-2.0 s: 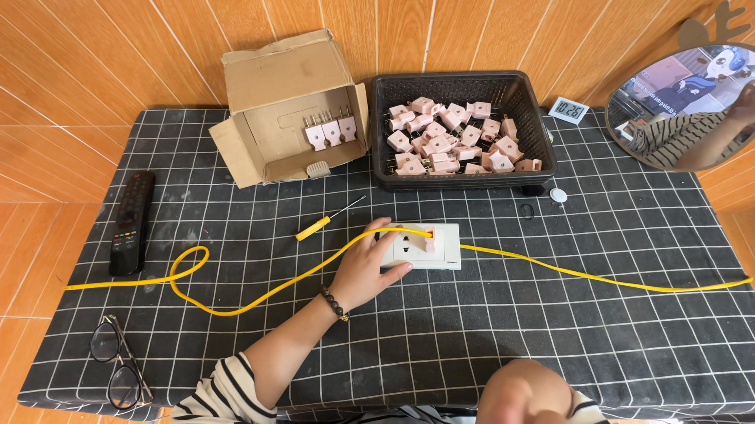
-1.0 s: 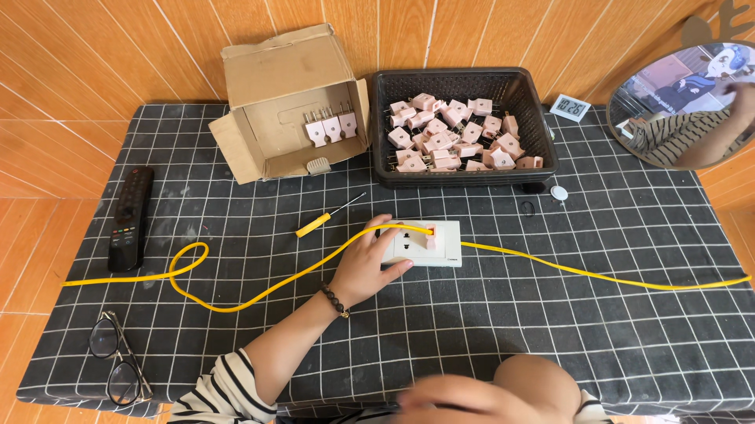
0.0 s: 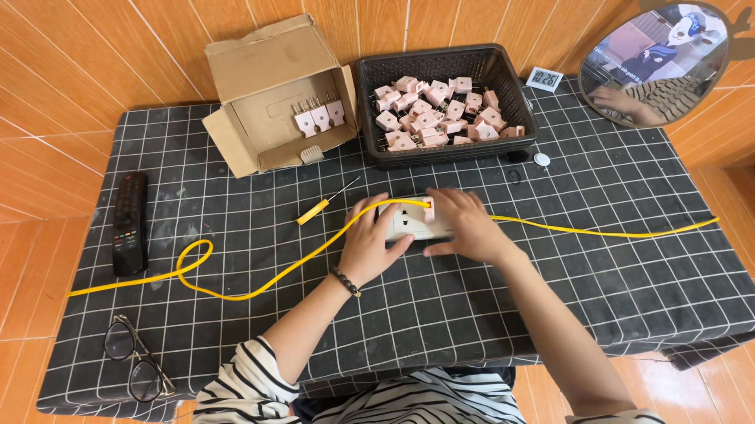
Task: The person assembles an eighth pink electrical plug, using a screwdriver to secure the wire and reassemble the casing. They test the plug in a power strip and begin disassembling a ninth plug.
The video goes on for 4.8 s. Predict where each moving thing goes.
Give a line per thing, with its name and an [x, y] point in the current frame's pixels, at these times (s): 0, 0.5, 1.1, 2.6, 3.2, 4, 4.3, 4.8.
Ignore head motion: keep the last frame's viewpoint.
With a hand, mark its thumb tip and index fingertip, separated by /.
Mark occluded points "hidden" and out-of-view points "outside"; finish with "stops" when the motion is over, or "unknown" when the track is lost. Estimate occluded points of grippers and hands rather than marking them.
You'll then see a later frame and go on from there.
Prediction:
white power strip: [420, 219] [445, 227] [598, 212] [606, 223] stops
yellow-handled screwdriver: [326, 203] [326, 203] [326, 203] [345, 207] [380, 210] stops
looped yellow cable: [234, 297] [222, 328] [226, 326] [262, 264] [261, 269] stops
pink plug casing: [429, 210] [422, 237] [408, 207] [437, 182] [434, 189] stops
left hand: [409, 236]/[398, 205] [418, 246]/[416, 228] [403, 229]/[410, 211] [336, 191]/[334, 194] [374, 218]/[378, 206] [372, 215]/[375, 203] [364, 214]/[377, 201] [367, 217]/[374, 194]
right hand: [425, 256]/[426, 194] [447, 256]/[454, 208] [563, 223]/[626, 200] [447, 180]/[429, 166] [447, 187]/[426, 171] [436, 195]/[428, 174] [431, 198]/[429, 176] [429, 200]/[431, 178]

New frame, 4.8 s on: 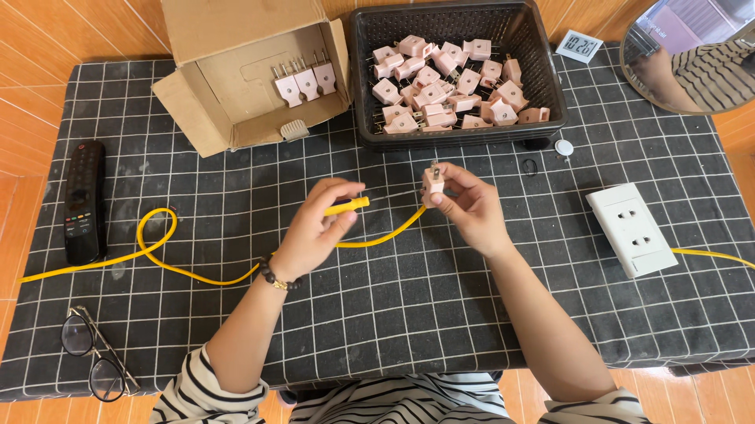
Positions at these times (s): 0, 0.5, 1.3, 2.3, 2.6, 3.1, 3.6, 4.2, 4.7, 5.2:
looped yellow cable: [221, 283] [215, 289] stops
pink plug casing: [433, 186] [426, 191] stops
left hand: [353, 214]/[363, 187] [345, 202]/[352, 190] [348, 204]/[359, 200] [351, 216]/[354, 186] [356, 213]/[357, 189] [356, 215]/[358, 189] [345, 199]/[353, 197] [356, 213]/[357, 189] [349, 203]/[357, 202] [360, 211]/[363, 201]
right hand: [428, 196]/[432, 169] [420, 203]/[422, 175] [422, 200]/[423, 174] [417, 204]/[420, 177] [416, 203]/[420, 177] [417, 201]/[422, 176] [412, 204]/[417, 180] [413, 201]/[418, 180] [411, 203]/[418, 179] [417, 195]/[421, 178]

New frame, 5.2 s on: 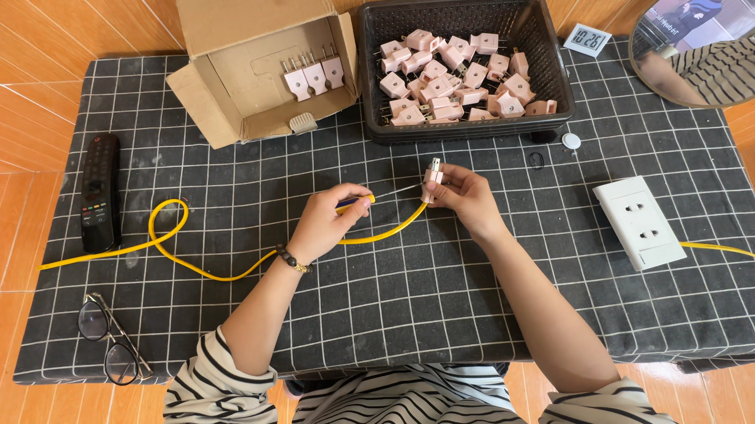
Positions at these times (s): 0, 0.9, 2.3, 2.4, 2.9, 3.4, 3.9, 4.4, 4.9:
yellow-handled screwdriver: [372, 198] [379, 207] [378, 218] [382, 226] [390, 251] [388, 252] [387, 247] [388, 245] [383, 232]
pink plug casing: [432, 183] [448, 185] [431, 198] [430, 200] [441, 199] [475, 167] [495, 164] stops
pink plug casing half: hidden hidden [409, 206] [406, 210] [417, 201] [469, 183] [495, 180] [521, 177] [521, 177]
metal plug prong: hidden hidden hidden hidden hidden [439, 197] [435, 191] [433, 186] [432, 184]
metal plug prong: hidden hidden hidden hidden hidden [435, 204] [431, 198] [428, 194] [427, 191]
left hand: [368, 201]/[371, 191] [376, 210]/[382, 201] [388, 226]/[384, 223] [397, 234]/[386, 228] [397, 258]/[391, 253] [397, 259]/[394, 254] [395, 252]/[392, 247] [395, 248]/[391, 243] [396, 236]/[392, 227]
right hand: [424, 186]/[428, 170] [441, 173]/[451, 182] [407, 203]/[410, 177] [401, 208]/[405, 188] [412, 192]/[418, 178] [467, 153]/[472, 150] [496, 157]/[512, 140] [439, 179]/[428, 177] [436, 184]/[432, 178]

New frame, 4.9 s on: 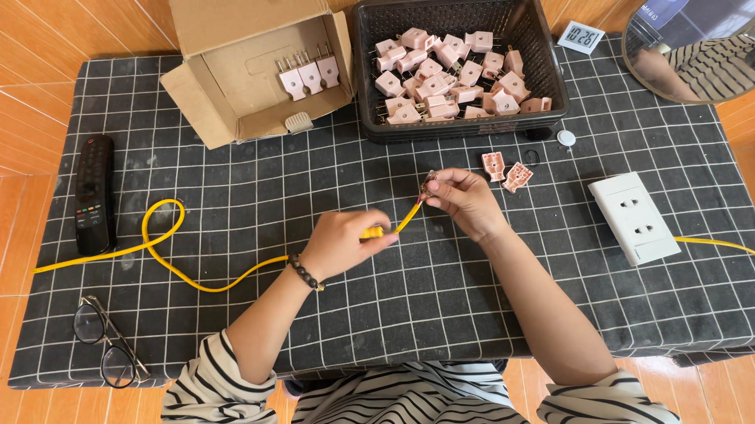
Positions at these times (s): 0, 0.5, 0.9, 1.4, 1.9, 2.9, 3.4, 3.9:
yellow-handled screwdriver: [380, 232] [368, 203] [363, 198] [365, 199] [367, 197] [386, 236] stops
metal plug prong: [428, 183] [426, 182] [425, 184] [427, 185] [428, 187] [432, 179] [452, 181] hidden
metal plug prong: [423, 190] [423, 173] [423, 173] [427, 177] [430, 179] [426, 190] [421, 180] [425, 179]
left hand: [393, 236]/[389, 227] [365, 209]/[373, 197] [359, 200]/[368, 191] [359, 200]/[371, 194] [358, 200]/[367, 187] [385, 243]/[380, 234] stops
right hand: [432, 183]/[428, 177] [435, 179]/[429, 174] [434, 180]/[428, 175] [427, 184]/[428, 178] [428, 184]/[428, 179] [433, 177]/[431, 174] [452, 166]/[453, 164] [434, 179]/[431, 171]

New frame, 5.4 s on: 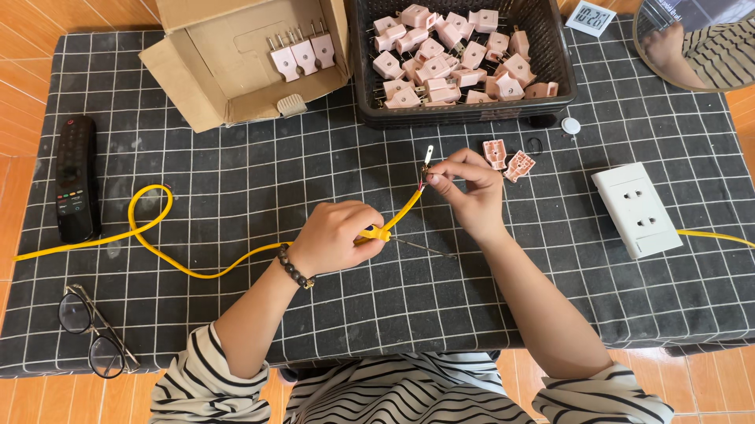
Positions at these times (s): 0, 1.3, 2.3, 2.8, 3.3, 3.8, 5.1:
yellow-handled screwdriver: [386, 236] [386, 236] [360, 189] stops
left hand: [382, 234]/[381, 230] [381, 234]/[379, 231] [357, 197]/[355, 185] [354, 196]/[355, 188] [356, 200]/[356, 188] [358, 205]/[360, 191] [356, 191]/[362, 184]

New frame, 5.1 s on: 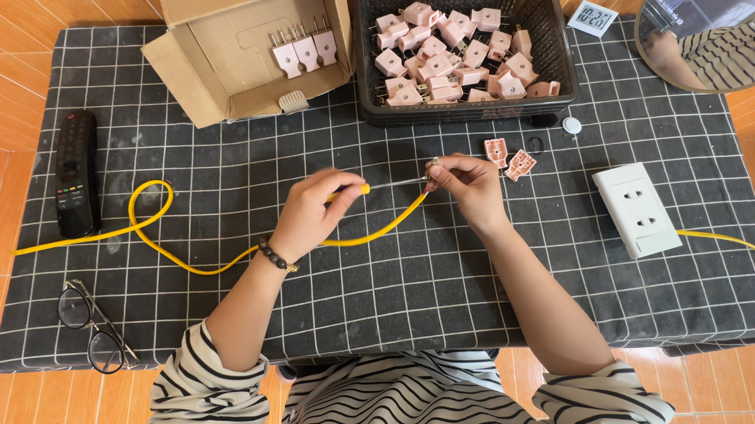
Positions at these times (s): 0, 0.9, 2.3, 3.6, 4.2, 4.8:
yellow-handled screwdriver: [366, 188] [389, 229] [368, 191] [381, 233] [373, 230] [371, 231]
looped yellow cable: [208, 272] [205, 277] [200, 280] [186, 285] stops
pink plug casing half: [520, 165] [520, 165] [520, 165] [520, 165] [518, 163] [510, 150]
metal plug prong: [432, 171] [433, 166] [452, 151] [398, 230] [399, 219] [399, 219]
left hand: [358, 188]/[365, 181] [389, 240]/[385, 224] [371, 201]/[361, 192] [386, 219]/[394, 215] [383, 213]/[387, 211] [383, 212]/[386, 212]
right hand: [429, 167]/[426, 166] [434, 161]/[430, 158] [458, 149]/[452, 149] [400, 225]/[392, 215] [496, 171]/[523, 143] [506, 153]/[520, 149]

